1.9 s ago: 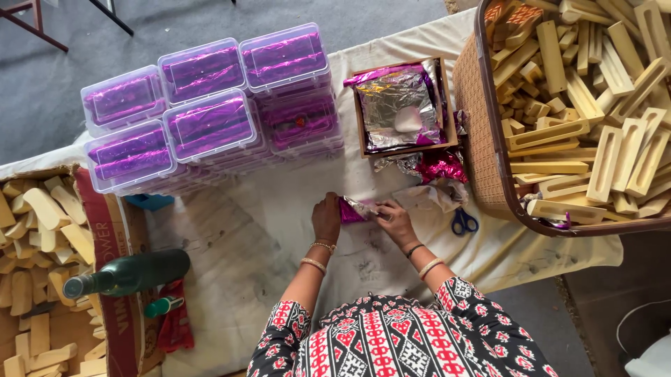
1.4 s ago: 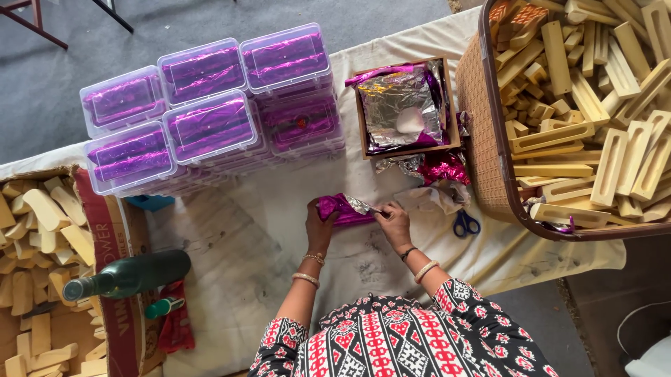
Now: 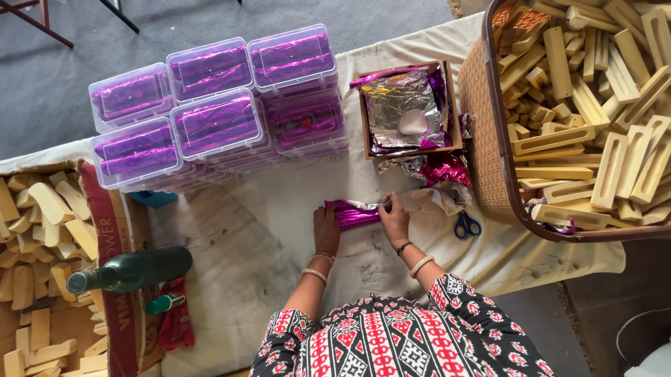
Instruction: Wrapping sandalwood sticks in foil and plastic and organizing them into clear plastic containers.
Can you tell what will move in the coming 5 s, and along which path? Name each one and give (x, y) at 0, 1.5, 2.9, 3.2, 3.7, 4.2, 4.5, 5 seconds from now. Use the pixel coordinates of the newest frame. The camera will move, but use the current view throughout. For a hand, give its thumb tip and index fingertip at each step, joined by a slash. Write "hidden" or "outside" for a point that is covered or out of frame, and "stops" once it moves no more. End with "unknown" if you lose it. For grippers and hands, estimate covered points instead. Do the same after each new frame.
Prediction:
purple foil-wrapped stick: (355, 216) (357, 226) (355, 225) (358, 226) (356, 229) (355, 211) (357, 185) (362, 177)
left hand: (334, 217)/(335, 204) (333, 229)/(338, 220) (334, 229)/(339, 221) (335, 231)/(338, 223) (337, 247)/(334, 231) (331, 219)/(329, 208) (328, 186)/(330, 179) (334, 177)/(333, 169)
right hand: (380, 203)/(385, 201) (383, 219)/(379, 215) (374, 232)/(368, 216) (381, 231)/(374, 216) (379, 231)/(375, 214) (374, 214)/(377, 202) (373, 186)/(381, 186) (381, 180)/(391, 183)

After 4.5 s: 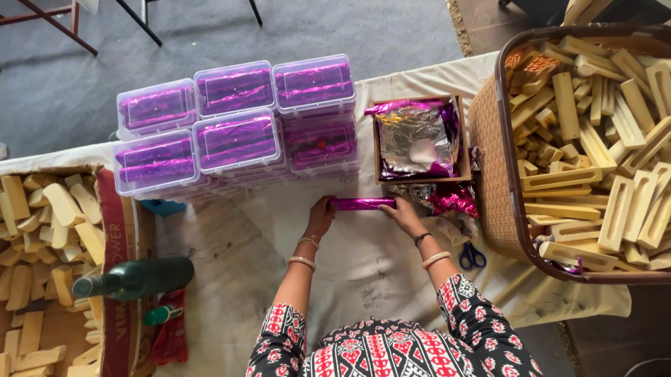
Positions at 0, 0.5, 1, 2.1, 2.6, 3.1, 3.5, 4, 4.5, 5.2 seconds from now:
purple foil-wrapped stick: (363, 204) (368, 197) (367, 195) (380, 197) stops
grooved sandalwood stick: (561, 180) (561, 180) (561, 180) (561, 180) (537, 176) (489, 218) (398, 259) (382, 259) (391, 251) (407, 256)
white wiping cloth: (449, 229) (449, 229) (449, 229) (449, 229) (449, 229) (449, 229) (450, 227) (461, 223) (398, 237) (396, 242)
left hand: (334, 204)/(336, 197) (340, 195)/(341, 187) (341, 195)/(331, 183) (362, 309)/(364, 290) (354, 293)/(358, 288) (384, 269)/(382, 247) (385, 266)/(379, 253) (371, 265)/(363, 252) (387, 259)/(381, 245) (373, 248)/(381, 251)
right hand: (379, 206)/(386, 206) (386, 201)/(395, 204) (390, 202)/(405, 191) (464, 210)/(464, 200) (540, 192)/(551, 172) (503, 234)/(502, 220) (432, 243)/(435, 238) (467, 222)/(473, 216) (403, 259)/(402, 249) (382, 266)/(383, 255)

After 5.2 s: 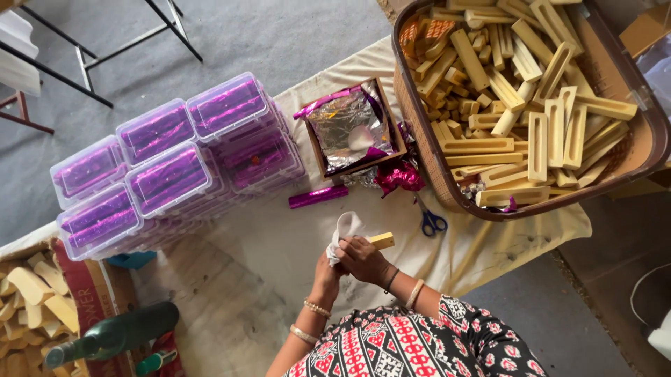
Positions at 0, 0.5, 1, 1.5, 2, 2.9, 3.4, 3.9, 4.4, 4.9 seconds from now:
grooved sandalwood stick: (367, 245) (326, 238) (331, 232) hidden hidden hidden hidden hidden hidden hidden
white wiping cloth: (343, 235) (418, 206) (398, 213) (393, 214) (390, 217) (386, 219) stops
left hand: (335, 246)/(344, 247) (320, 253)/(311, 241) (323, 231)/(318, 221) (440, 155)/(444, 148) (468, 140)/(473, 120) (467, 143)/(447, 150) (444, 146)/(427, 125) (449, 116)/(458, 106) (412, 101)/(419, 91) (408, 117)/(410, 111)
right hand: (341, 260)/(338, 250) (416, 207)/(417, 197) (403, 225)/(399, 211) (402, 230)/(395, 214) (397, 233)/(393, 220) stops

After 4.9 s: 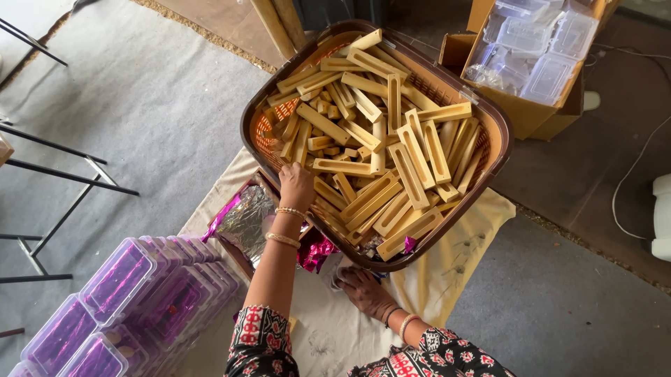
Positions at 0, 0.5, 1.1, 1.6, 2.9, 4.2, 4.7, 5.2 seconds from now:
rounded grooved sandalwood stick: (300, 145) (300, 144) (299, 239) (282, 355) (341, 370) (274, 329) (275, 331) (269, 341)
white wiping cloth: (338, 278) (341, 279) (337, 273) (318, 295) (296, 374) (329, 353) (332, 355) (333, 360)
left hand: (305, 183)/(306, 175) (299, 178)/(311, 168) (279, 254)/(272, 241) (270, 373)/(266, 365) outside/(322, 370) (274, 347)/(263, 341) (275, 351)/(261, 344) (267, 357)/(263, 351)
right hand: (348, 293)/(339, 282) (348, 294)/(339, 283) (354, 283)/(340, 275) (354, 277)/(341, 270) (345, 351)/(357, 351) (372, 297)/(383, 297) stops

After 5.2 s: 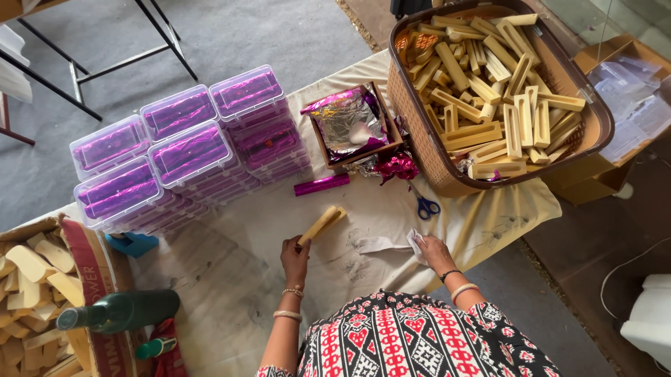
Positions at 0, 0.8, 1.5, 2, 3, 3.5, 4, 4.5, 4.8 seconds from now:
rounded grooved sandalwood stick: (318, 226) (342, 245) (327, 226) (324, 227) (335, 217) stops
white wiping cloth: (401, 244) (362, 233) (386, 206) stops
purple and silver foil sheet: (346, 123) (346, 123) (346, 123) (346, 123) (346, 123) (345, 127) (345, 127) (340, 133) (339, 145)
left hand: (309, 239)/(304, 235) (325, 250)/(332, 246) (312, 239)/(309, 223) (312, 244)/(306, 229) (322, 221)/(314, 206) (340, 161)/(339, 143) (340, 150)/(340, 146) (332, 155)/(332, 157) (315, 167)/(320, 167)
right hand: (415, 238)/(420, 243) (364, 231)/(360, 224) (390, 210)/(389, 197) (344, 220)/(337, 200) (373, 200)/(373, 197) (377, 194)/(378, 191) (353, 140)/(365, 119) (353, 136)/(369, 116) (355, 145)/(367, 120)

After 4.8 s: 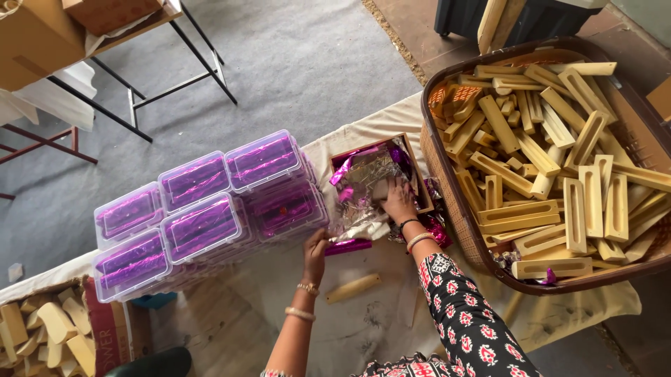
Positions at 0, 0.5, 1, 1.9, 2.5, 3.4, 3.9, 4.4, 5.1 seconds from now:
rounded grooved sandalwood stick: (353, 288) (353, 288) (353, 288) (353, 288) (353, 288) (349, 297) (362, 287) (353, 336) (341, 329)
purple and silver foil sheet: (359, 203) (352, 304) (353, 351) (346, 348) (344, 356) (352, 350) (352, 350) (348, 341) (345, 348)
left hand: (327, 242)/(332, 241) (325, 338)/(326, 333) outside outside/(336, 367) (347, 369)/(348, 353) (351, 370)/(339, 334) (331, 338)/(335, 318) (325, 318)/(338, 301) (322, 347)/(319, 332)
right hand: (377, 203)/(391, 175) (370, 269)/(372, 265) (366, 355)/(364, 330) (354, 355)/(351, 328) (356, 358)/(353, 330) (360, 310)/(350, 289) (367, 305)/(364, 291) (363, 349)/(354, 331) (353, 340)/(345, 326)

